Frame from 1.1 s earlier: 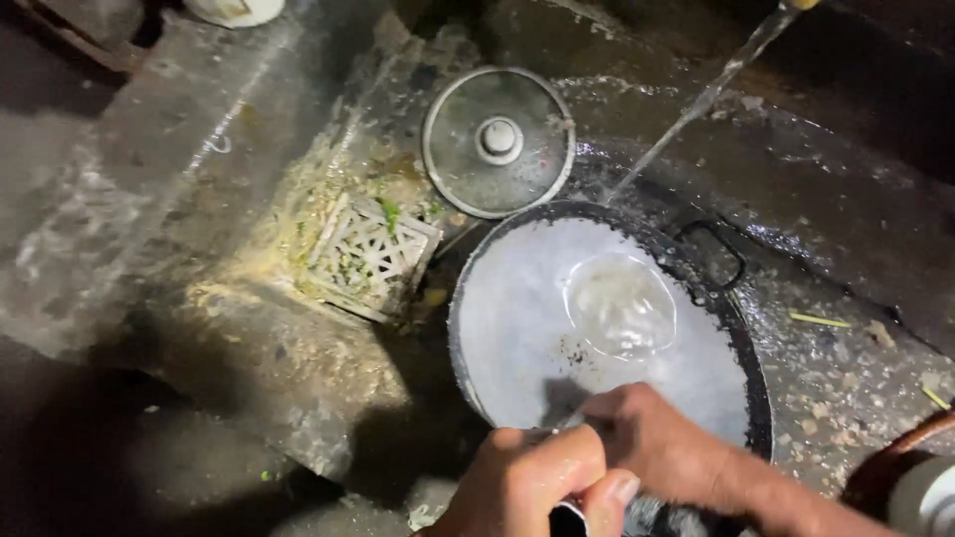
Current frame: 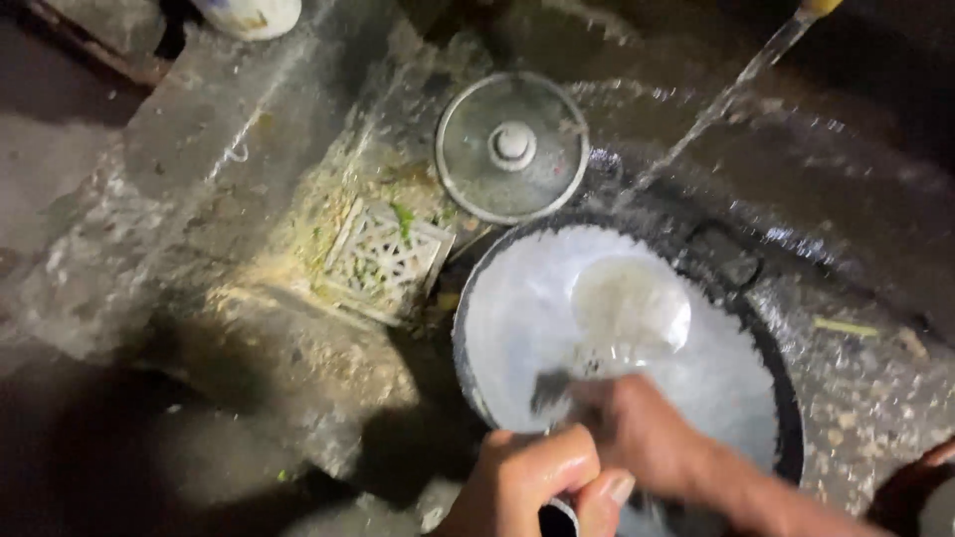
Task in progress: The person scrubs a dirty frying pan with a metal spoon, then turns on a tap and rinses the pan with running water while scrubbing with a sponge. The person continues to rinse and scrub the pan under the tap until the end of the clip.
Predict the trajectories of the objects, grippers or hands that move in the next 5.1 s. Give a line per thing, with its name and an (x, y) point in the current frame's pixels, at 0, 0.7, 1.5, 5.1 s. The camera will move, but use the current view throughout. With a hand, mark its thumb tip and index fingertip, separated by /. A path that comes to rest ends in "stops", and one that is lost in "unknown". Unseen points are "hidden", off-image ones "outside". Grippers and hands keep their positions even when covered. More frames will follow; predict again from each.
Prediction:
black-rimmed frying pan: (627, 361) (594, 348) (601, 348) hidden
steel wool scrubber: (579, 400) (533, 375) (555, 361) (591, 250)
left hand: (602, 484)/(546, 520) (597, 469)/(530, 512) (599, 470)/(519, 506) unknown
right hand: (574, 414)/(548, 402) (548, 396)/(564, 401) (575, 374)/(558, 366) (597, 259)/(609, 258)

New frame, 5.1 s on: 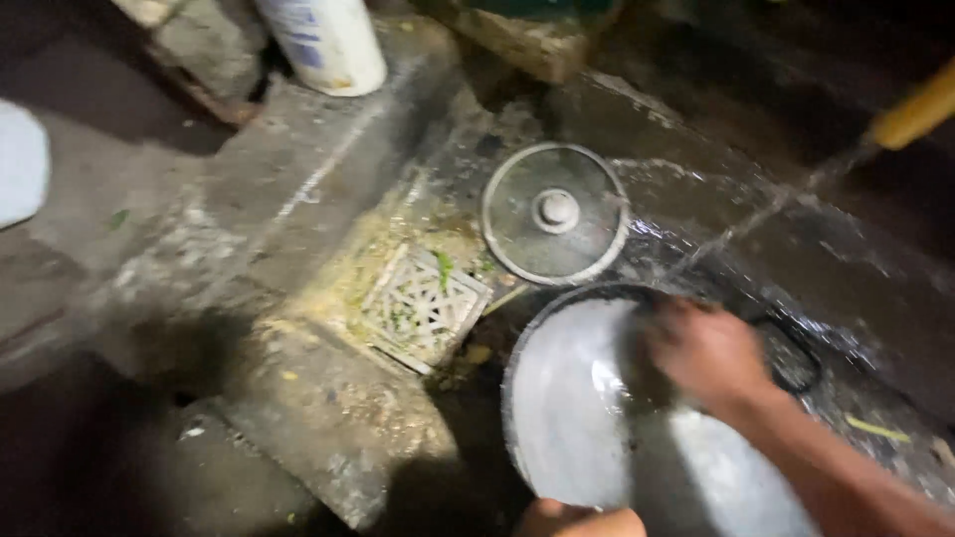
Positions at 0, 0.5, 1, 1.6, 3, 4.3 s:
black-rimmed frying pan: hidden (685, 448) (670, 442) (681, 444) (756, 403) (756, 403)
steel wool scrubber: (657, 331) (602, 383) hidden hidden (788, 456) (788, 456)
right hand: (656, 337)/(666, 338) (600, 385)/(590, 382) (746, 445)/(749, 435) outside (821, 197)/(784, 204) outside/(950, 374)

